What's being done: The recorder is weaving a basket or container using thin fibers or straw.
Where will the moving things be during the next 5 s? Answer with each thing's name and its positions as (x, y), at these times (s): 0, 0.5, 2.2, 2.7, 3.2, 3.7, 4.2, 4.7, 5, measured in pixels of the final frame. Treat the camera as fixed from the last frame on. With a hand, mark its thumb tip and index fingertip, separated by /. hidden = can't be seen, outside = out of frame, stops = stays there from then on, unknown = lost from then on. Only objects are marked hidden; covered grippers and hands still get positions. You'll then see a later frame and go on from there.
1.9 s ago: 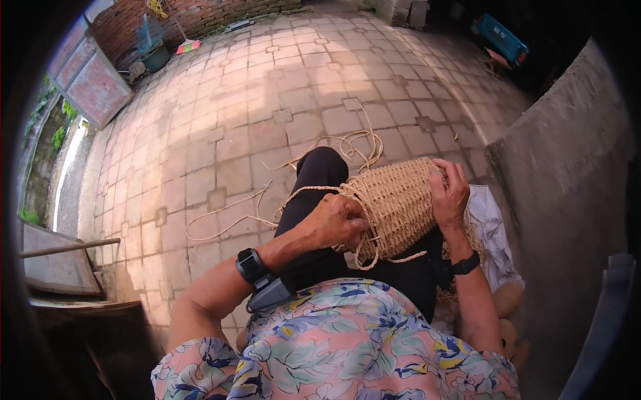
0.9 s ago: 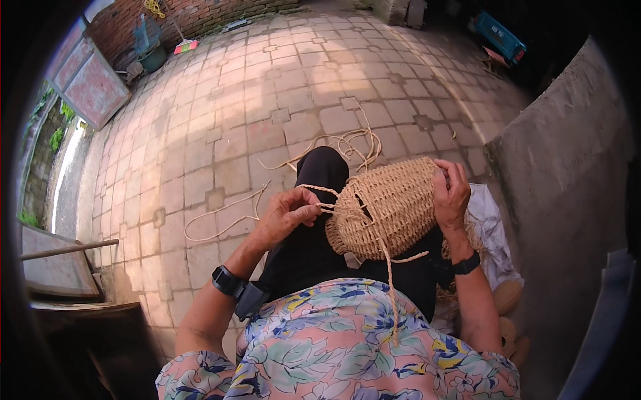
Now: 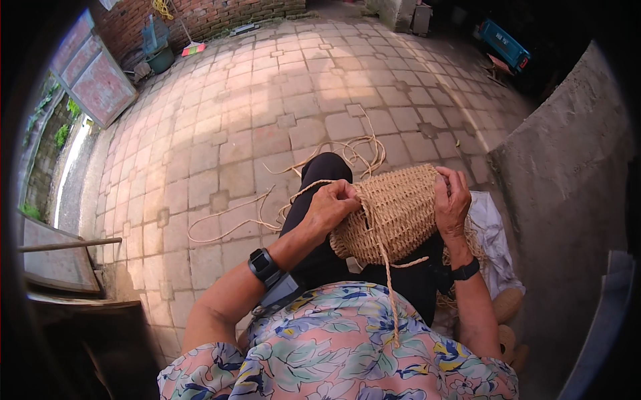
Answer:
short twisted straw strand: (384, 250) (378, 252) (390, 225) (359, 203) (315, 195) (339, 201) (322, 205) (324, 191) (323, 188)
long twisted straw strand: (305, 198) (305, 198) (305, 198) (305, 198) (305, 198) (320, 219) (338, 245) (325, 246) (325, 246)
left hand: (358, 203)/(354, 201) (352, 198)/(351, 193) (356, 199)/(357, 188) (335, 163)/(339, 177) (291, 182)/(283, 185) (347, 206)/(338, 202) (325, 247)/(323, 244) (332, 194)/(344, 196) (320, 186)/(327, 190)
right hand: (441, 178)/(440, 171) (436, 176)/(436, 168) (419, 156)/(418, 157) (418, 155)/(417, 158) (418, 158)/(418, 159) (419, 156)/(418, 156) (419, 157)/(420, 157) (396, 152)/(400, 155) (405, 153)/(403, 153)

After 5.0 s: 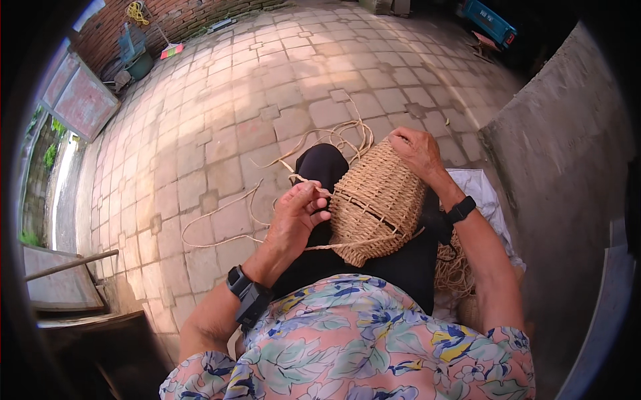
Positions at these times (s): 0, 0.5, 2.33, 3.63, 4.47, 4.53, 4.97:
short twisted straw strand: (311, 185) (320, 167) (358, 203) (325, 192) (278, 186) (285, 191) (335, 184)
left hand: (308, 183)/(315, 186) (336, 195)/(338, 200) (309, 185)/(310, 188) (307, 192)/(303, 187) (282, 184)/(287, 184) (283, 187)/(288, 186) (330, 201)/(330, 206)
right hand: (395, 140)/(393, 139) (406, 137)/(406, 133) (397, 138)/(402, 134) (406, 145)/(407, 138) (413, 148)/(412, 139) stops

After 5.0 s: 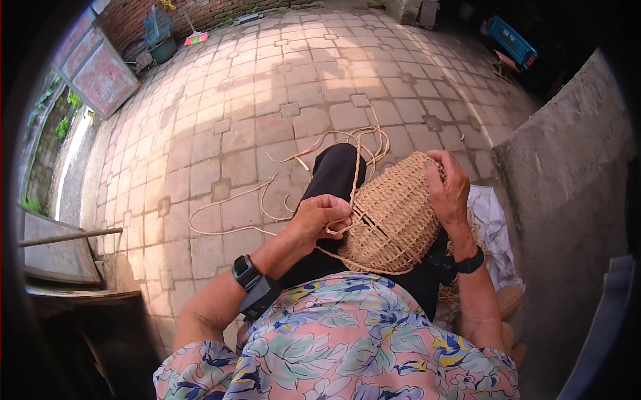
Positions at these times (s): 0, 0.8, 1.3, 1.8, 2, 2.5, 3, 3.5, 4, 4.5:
short twisted straw strand: (355, 190) (350, 184) (333, 191) (321, 203) (319, 204) (381, 224) (385, 228) (373, 218) (309, 174) (354, 188)
left hand: (347, 205)/(347, 210) (353, 214)/(351, 216) (355, 217)/(352, 224) (356, 218)/(353, 224) (364, 218)/(363, 222) (362, 211)/(357, 211) (366, 214)/(360, 215) (358, 206)/(349, 206) (314, 170)/(320, 175) (351, 198)/(351, 203)
right hand: (432, 165)/(432, 154) (433, 169)/(437, 158) (436, 172)/(439, 160) (436, 175)/(440, 163) (437, 175)/(440, 162) (423, 164)/(430, 154) (426, 164)/(429, 153) (428, 165)/(429, 153) (411, 152)/(420, 149) (419, 156)/(425, 147)

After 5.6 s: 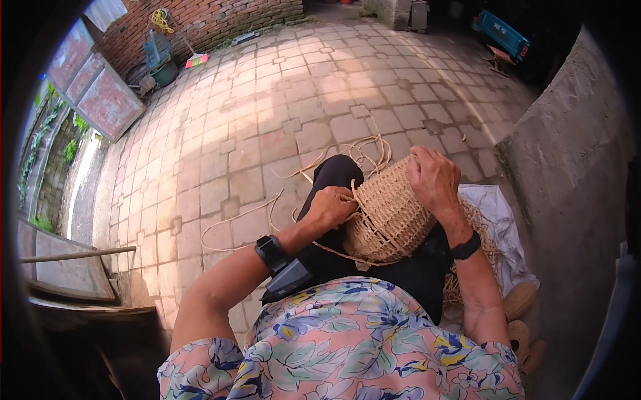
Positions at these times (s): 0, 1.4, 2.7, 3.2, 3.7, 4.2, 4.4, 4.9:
short twisted straw strand: (355, 196) (342, 194) (355, 201) (359, 195) (354, 235) (376, 254) (367, 223) (324, 202)
left hand: (356, 205)/(353, 209) (325, 186)/(325, 193) (353, 215)/(352, 219) (356, 217)/(349, 216) (353, 214)/(346, 211) (360, 220)/(355, 224) (343, 204)/(337, 208) (323, 194)/(326, 199)
right hand: (415, 160)/(418, 156) (402, 155)/(406, 152) (429, 175)/(429, 164) (427, 175)/(428, 163) (423, 173)/(424, 161) (409, 148)/(415, 148) (404, 156)/(409, 156) (411, 158)/(412, 154)

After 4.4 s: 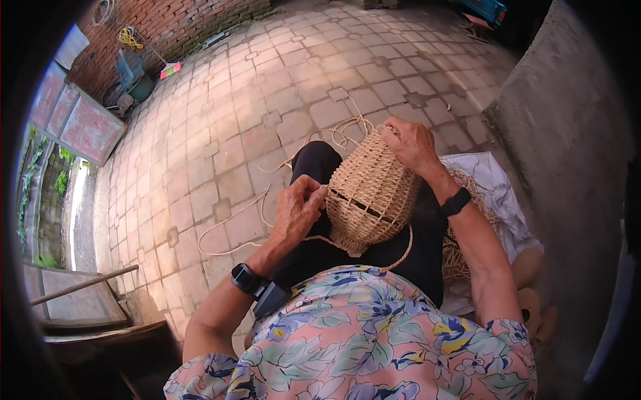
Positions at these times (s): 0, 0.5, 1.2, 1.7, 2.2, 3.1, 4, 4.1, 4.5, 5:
woven straw basket: (372, 192) (373, 191) (375, 188) (374, 191) (370, 190) (379, 189) (391, 197) (395, 197) (401, 206) (400, 210)
short twisted straw strand: (351, 205) (291, 189) (333, 195) (331, 175) (326, 191) (319, 178) (406, 197) stops
left hand: (325, 189)/(319, 194) (303, 182)/(307, 187) (338, 195)/(333, 196) (347, 199)/(345, 210) (320, 193)/(323, 200) (335, 198)/(333, 195) (347, 204)/(341, 182) (352, 211)/(343, 184) (373, 243)/(365, 202) (338, 213)/(342, 211)
right hand: (381, 131)/(388, 130) (389, 131)/(391, 127) (388, 131)/(391, 124) (385, 128)/(389, 126) (380, 130)/(383, 126) (419, 143)/(415, 134) (468, 180)/(464, 170) (472, 182)/(467, 173) (456, 161)/(456, 151) (455, 170)/(457, 157)

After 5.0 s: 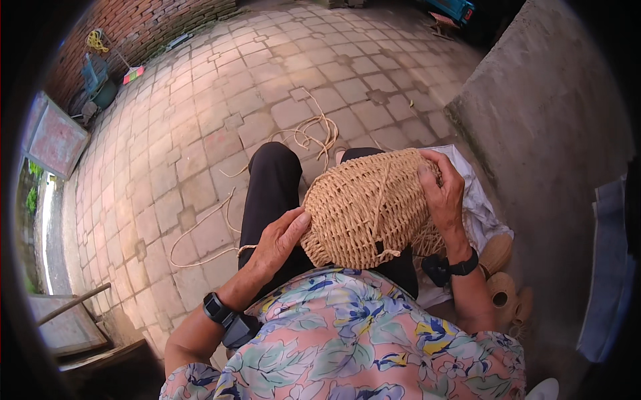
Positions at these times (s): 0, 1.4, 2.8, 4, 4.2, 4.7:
woven straw basket: (369, 210) (358, 211) (358, 218) (382, 214) (360, 201) (350, 193)
short twisted straw strand: (382, 195) (382, 195) hidden (384, 202) (385, 197) (433, 180)
long twisted straw strand: (248, 247) (286, 163) (277, 189) (292, 227) (284, 224) (275, 227)
left hand: (305, 216)/(309, 213) (292, 160)/(307, 187) (312, 202)/(317, 196) (326, 237)/(343, 235) (321, 240)/(328, 232) (310, 244)/(315, 236)
right hand: (423, 168)/(425, 154) (416, 173)/(419, 157) (354, 200)/(352, 189) (385, 161)/(392, 167) (367, 168)/(387, 165) (423, 178)/(417, 175)

